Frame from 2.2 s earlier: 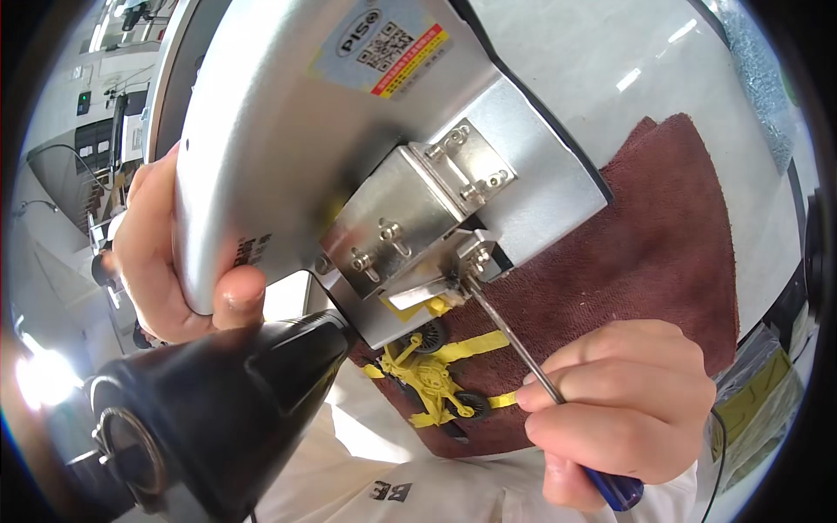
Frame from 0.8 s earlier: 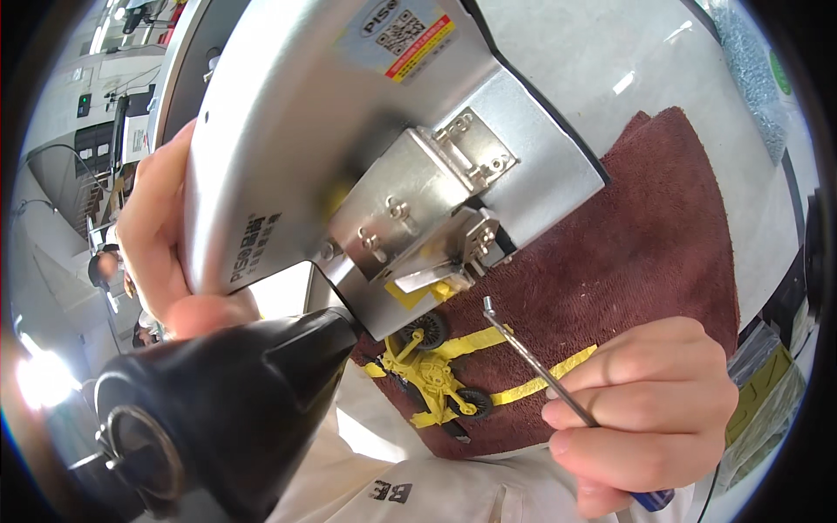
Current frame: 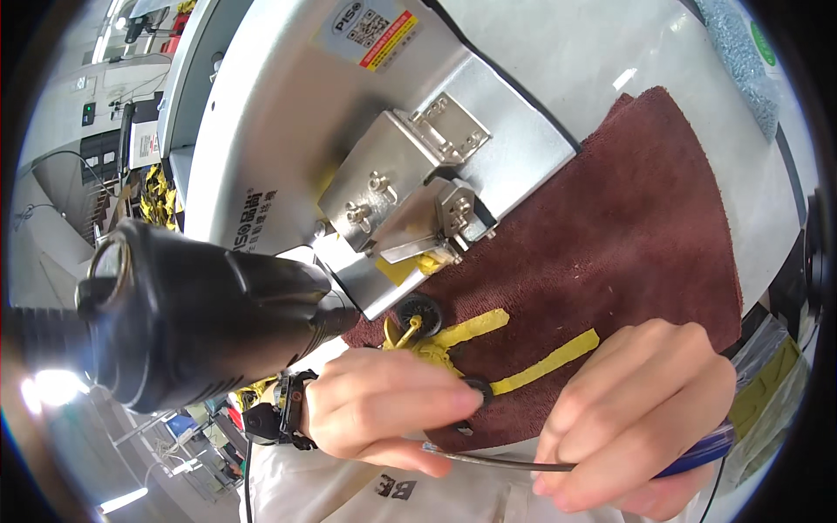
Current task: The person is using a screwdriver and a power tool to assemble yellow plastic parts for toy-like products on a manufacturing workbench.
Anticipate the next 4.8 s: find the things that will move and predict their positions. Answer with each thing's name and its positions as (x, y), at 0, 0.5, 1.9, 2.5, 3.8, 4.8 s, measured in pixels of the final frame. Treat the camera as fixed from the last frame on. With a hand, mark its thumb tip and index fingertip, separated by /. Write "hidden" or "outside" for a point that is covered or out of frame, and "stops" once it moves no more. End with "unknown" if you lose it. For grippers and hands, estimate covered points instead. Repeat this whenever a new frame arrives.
blue-handled flat screwdriver: (582, 467) (581, 336) (497, 362) (591, 327) (562, 346) (563, 339)
left hand: (462, 443)/(465, 402) (104, 271)/(87, 230) unknown
right hand: (626, 478)/(599, 478) (720, 455)/(593, 386) (577, 443)/(498, 404) (672, 373)/(584, 348) (616, 411)/(586, 364) (638, 399)/(581, 382)

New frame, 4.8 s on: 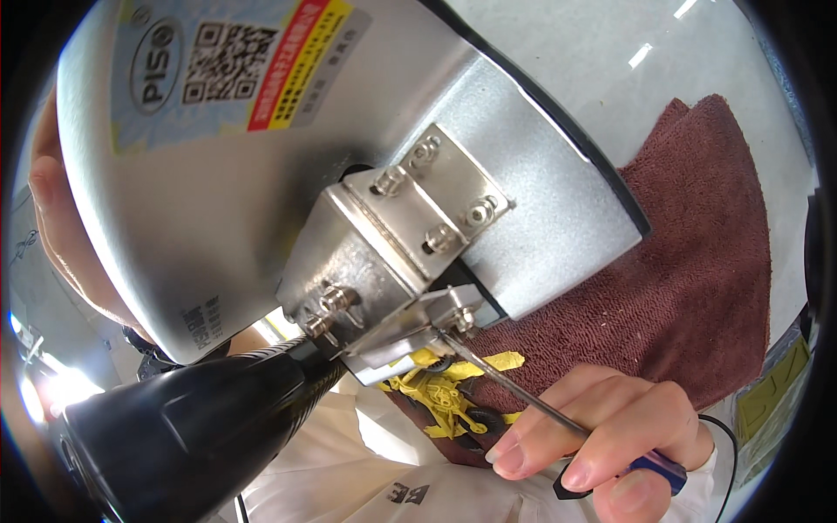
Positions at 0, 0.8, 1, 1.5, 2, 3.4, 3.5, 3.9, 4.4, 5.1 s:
blue-handled flat screwdriver: (573, 425) (578, 423) (566, 419) (570, 425) (561, 435) (477, 448) (512, 415) (527, 445) (546, 436) (544, 434)
right hand: (638, 506)/(586, 470) (642, 504)/(598, 468) (643, 498)/(594, 465) (608, 502)/(571, 464) outside/(570, 500) (497, 471)/(504, 459) (517, 475)/(524, 461) (522, 476)/(532, 461) (539, 451)/(532, 450) (541, 457)/(544, 458)

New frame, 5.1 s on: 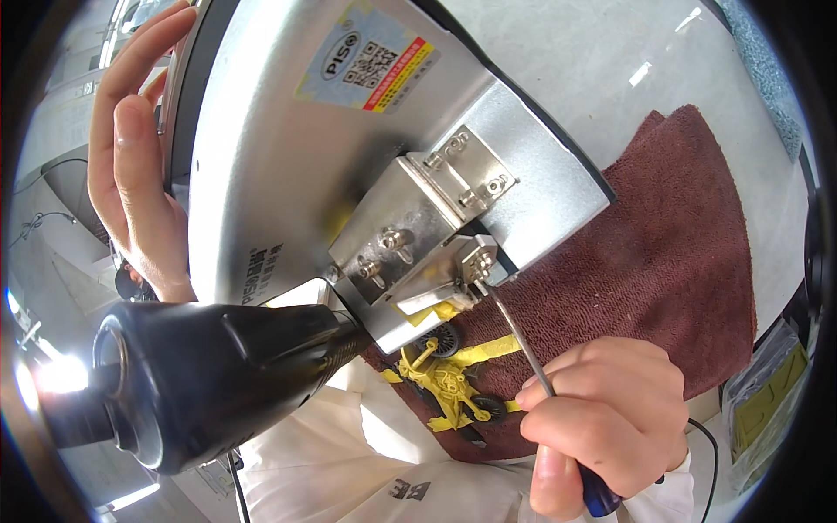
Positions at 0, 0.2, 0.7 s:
blue-handled flat screwdriver: (552, 396) (558, 416) (554, 384)
right hand: (550, 420)/(553, 416) (558, 450)/(564, 439) (564, 432)/(561, 422)

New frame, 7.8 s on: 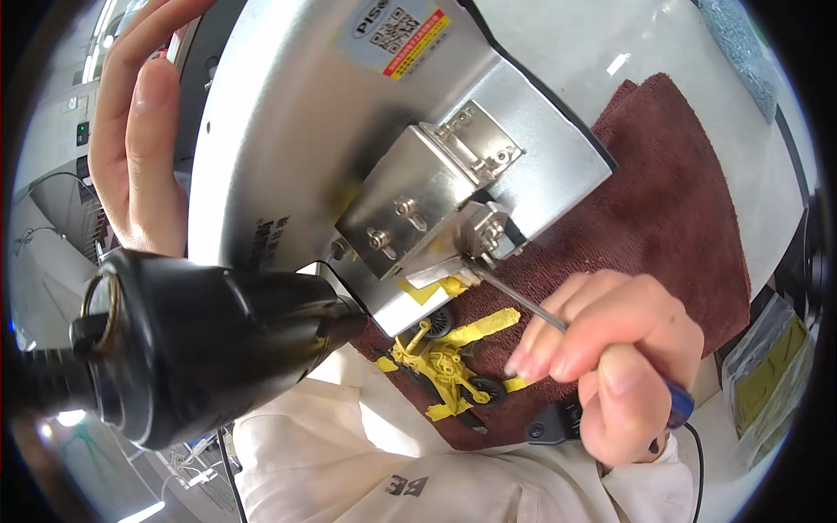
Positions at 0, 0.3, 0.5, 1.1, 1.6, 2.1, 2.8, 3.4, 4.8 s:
blue-handled flat screwdriver: (581, 335) (683, 320) (666, 420) (650, 465) (648, 456) (605, 399) (687, 412) (638, 335) (731, 441)
silver screw feeder machine: (379, 146) (379, 146) (379, 146) (379, 146) (379, 146) (379, 146) (379, 146) (387, 133) (271, 40)
right hand: (640, 355)/(581, 359) (758, 332)/(712, 359) (713, 366)/(666, 376) (669, 280)/(608, 316) (664, 269)/(605, 306) (652, 247)/(594, 287) (704, 293)/(650, 321) (711, 340)/(637, 362) (744, 354)/(717, 340)

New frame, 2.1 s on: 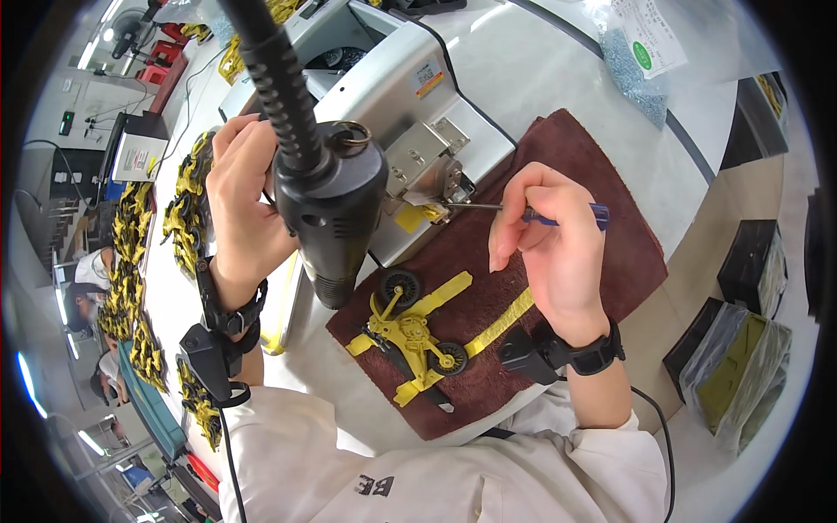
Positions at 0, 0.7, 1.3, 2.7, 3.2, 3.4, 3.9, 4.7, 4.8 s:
blue-handled flat screwdriver: (526, 209) (563, 215) (548, 230) (626, 239) (577, 238) (578, 223) (579, 220) stops
silver screw feeder machine: (392, 112) (392, 112) (399, 132) (335, 67) (346, 88) (340, 79) (341, 90) (337, 68) (348, 71)
left hand: (313, 180)/(298, 127) (311, 168)/(304, 140) (323, 192)/(270, 137) (234, 53)/(242, 82) (215, 46)/(235, 68) (216, 46)/(238, 69) (219, 43)/(235, 66) (240, 30)/(255, 51) (247, 32)/(254, 58)
right hand: (548, 187)/(519, 215) (588, 202)/(556, 220) (592, 208)/(556, 247) (645, 246)/(618, 243) (564, 259)/(571, 226) (582, 255)/(571, 217) (465, 144)/(459, 139) outside outside

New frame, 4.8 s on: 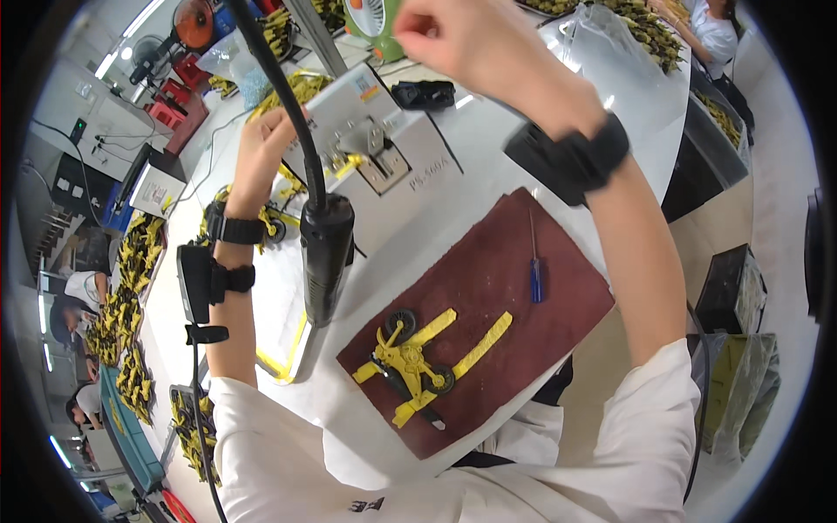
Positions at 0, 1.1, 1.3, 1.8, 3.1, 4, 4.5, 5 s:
silver screw feeder machine: (371, 157) (368, 159) (366, 158) (436, 166) (423, 156) stops
black hanging electric screwdriver: (326, 256) (326, 256) (326, 256) (326, 256) (408, 303) (197, 317) (210, 329) (189, 332)
left hand: (299, 111)/(300, 133) (299, 106)/(298, 126) (298, 111)/(303, 126) (420, 180)/(390, 163) (392, 387)/(366, 340) (240, 390)/(251, 334) (259, 393)/(265, 338) (233, 403)/(246, 344)
right hand: (415, 45)/(421, 47) (400, 202)/(386, 189) (483, 177)/(467, 164) (461, 84)/(457, 67) (478, 232)/(459, 168) (401, 96)/(415, 60) (400, 92)/(412, 52) (407, 91)/(415, 55)

